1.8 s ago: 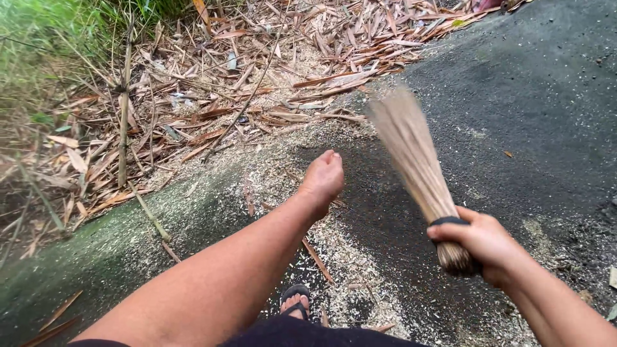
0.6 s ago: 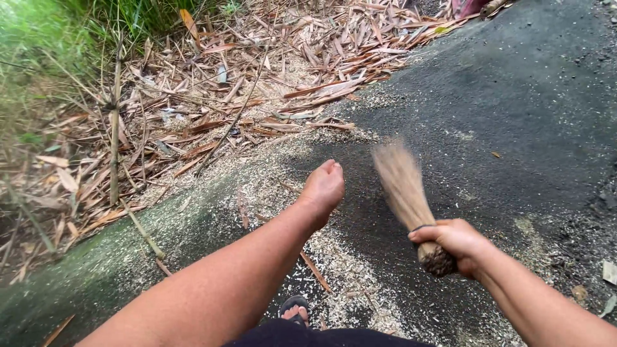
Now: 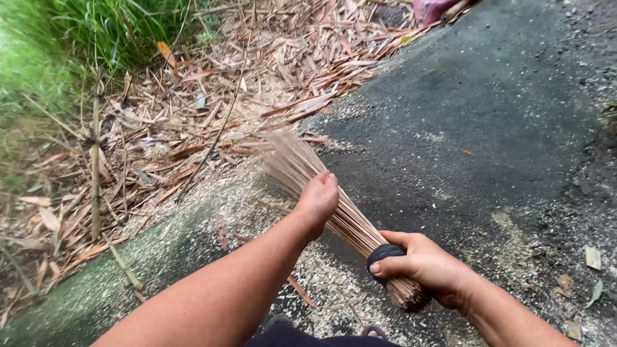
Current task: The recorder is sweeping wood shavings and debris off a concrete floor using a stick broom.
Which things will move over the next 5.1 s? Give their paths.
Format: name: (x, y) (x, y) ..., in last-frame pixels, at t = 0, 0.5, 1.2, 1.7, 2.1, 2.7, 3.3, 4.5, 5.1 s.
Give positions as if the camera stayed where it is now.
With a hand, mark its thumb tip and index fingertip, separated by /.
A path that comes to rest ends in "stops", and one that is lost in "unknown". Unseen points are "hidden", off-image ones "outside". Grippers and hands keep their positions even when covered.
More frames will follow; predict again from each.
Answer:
stick broom with black band: (342, 214) (417, 195) (413, 174) (356, 164) (423, 163) (340, 158) (441, 149) (379, 148) (421, 114)
left hand: (332, 175)/(332, 174) (368, 168)/(366, 163) (343, 145)/(340, 145) (326, 138)/(331, 141) (331, 138)/(328, 140) (325, 130)/(328, 133) (363, 133)/(358, 133) (342, 122)/(338, 124) (341, 124)/(336, 125)
right hand: (374, 266)/(367, 243) (441, 237)/(435, 230) (413, 199)/(418, 201) (395, 200)/(394, 180) (418, 191)/(424, 193) (374, 201)/(368, 181) (439, 174)/(438, 176) (386, 176)/(389, 176) (420, 144)/(423, 142)

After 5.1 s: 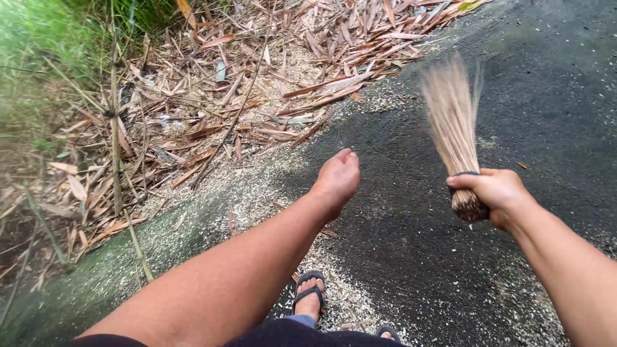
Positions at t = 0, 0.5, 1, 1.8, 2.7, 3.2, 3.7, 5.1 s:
stick broom with black band: (457, 143) (360, 198) (455, 186) (460, 156) (495, 156) (392, 211) (493, 138) (385, 160)
left hand: (354, 155)/(349, 150) (352, 153)/(349, 150) (352, 150)/(350, 146) (358, 138)/(356, 135) (399, 139)/(391, 135) (394, 133)/(390, 130) (372, 138)/(367, 135) (369, 142)/(370, 139)
right hand: (451, 182)/(455, 177) (392, 241)/(388, 222) (452, 216)/(454, 219) (480, 188)/(472, 198) (493, 211)/(491, 196) (405, 265)/(399, 246) (481, 193)/(485, 179) (427, 202)/(416, 180)

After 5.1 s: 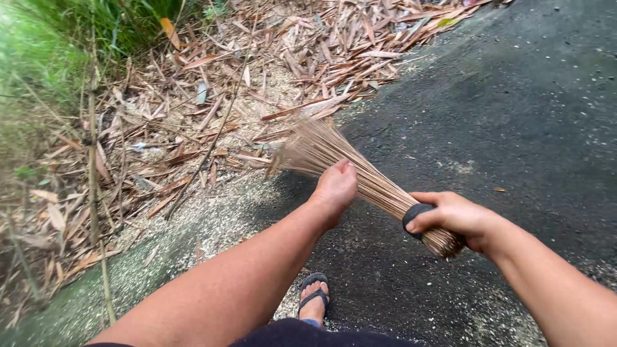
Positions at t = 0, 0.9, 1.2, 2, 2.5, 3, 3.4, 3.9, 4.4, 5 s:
stick broom with black band: (368, 183) (357, 228) (425, 187) (347, 228) (387, 256) (443, 262) (461, 325) (389, 334) (373, 297) (321, 263)
left hand: (352, 166)/(354, 161) (358, 153)/(356, 151) (344, 163)/(342, 160) (311, 184)/(315, 179) (345, 208)/(344, 200) (375, 228)/(374, 217) (375, 249)/(370, 234) (345, 269)/(343, 253) (298, 272)/(304, 259) (228, 271)/(236, 257)
right hand: (410, 226)/(400, 202) (410, 284)/(390, 250) (455, 239)/(455, 219) (398, 281)/(393, 254) (391, 302)/(394, 293) outside/(493, 325) outside outside (368, 345)/(374, 330) (318, 326)/(331, 304)

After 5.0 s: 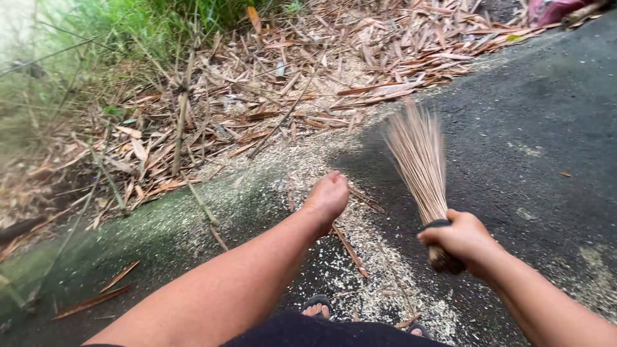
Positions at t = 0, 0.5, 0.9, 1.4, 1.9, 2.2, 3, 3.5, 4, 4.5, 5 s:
stick broom with black band: (427, 185) (370, 189) (433, 228) (477, 249) (450, 276) (482, 286) (500, 317) (475, 342) (459, 266) (377, 311) outside
left hand: (342, 177)/(340, 172) (334, 167)/(336, 166) (366, 189)/(365, 185) (412, 204)/(406, 197) (440, 221)/(432, 212) (453, 223)/(445, 212) (460, 241)/(452, 227) (429, 249)/(425, 235) (369, 208)/(369, 196) (380, 243)/(381, 230) (438, 276)/(433, 259)
right hand: (421, 238)/(427, 226) (396, 235)/(401, 209) (424, 271)/(427, 266) (512, 338)/(512, 310) (467, 342)/(465, 313) outside/(516, 327) outside outside (464, 322)/(468, 306) outside outside

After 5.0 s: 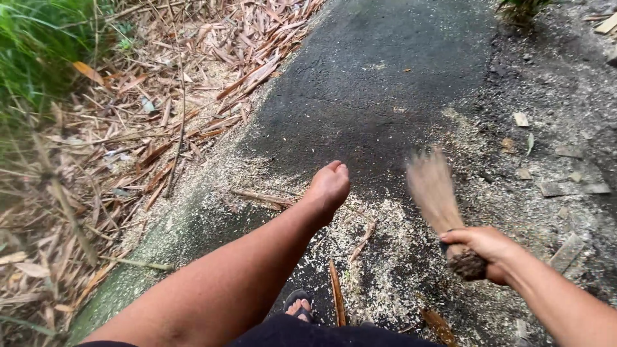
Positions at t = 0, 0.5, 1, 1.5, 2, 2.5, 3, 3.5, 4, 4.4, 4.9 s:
stick broom with black band: (441, 210) (408, 228) (462, 258) (488, 259) (429, 306) (474, 272) (467, 291) (402, 307) (489, 281) (438, 321) (500, 336)
left hand: (343, 167)/(339, 163) (359, 177)/(354, 171) (372, 203)/(365, 194) (365, 203)/(362, 194) (382, 219)/(377, 211) (389, 228)/(381, 217) (385, 230)/(376, 219) (398, 234)/(392, 223) (398, 237)/(392, 230) (413, 242)/(410, 234) (459, 262)/(447, 250)
right hand: (444, 236)/(446, 242) (477, 289)/(460, 253) (474, 279)/(475, 285) (541, 329)/(535, 314) outside/(469, 343) (476, 310)/(471, 304) outside/(522, 319) outside/(421, 331) (496, 336)/(513, 312) outside outside

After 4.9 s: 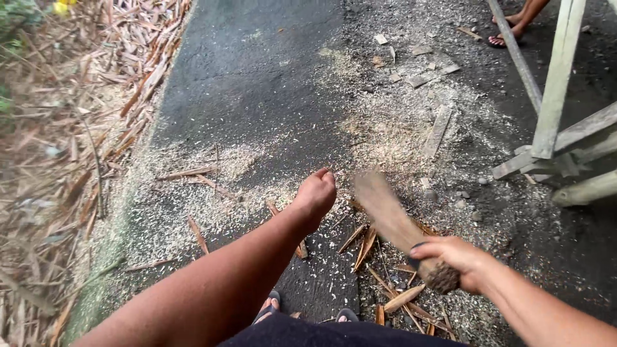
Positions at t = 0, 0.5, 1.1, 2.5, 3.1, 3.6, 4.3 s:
stick broom with black band: (400, 227) (430, 244) (454, 320) outside outside outside (473, 321)
left hand: (329, 175)/(326, 172) (329, 186)/(329, 181) (349, 249)/(349, 237) (368, 297)/(365, 281) (374, 304)/(370, 288) (366, 309)/(373, 300) (345, 308)/(346, 294)
right hand: (416, 253)/(412, 248) (477, 310)/(483, 284) outside outside outside outside outside

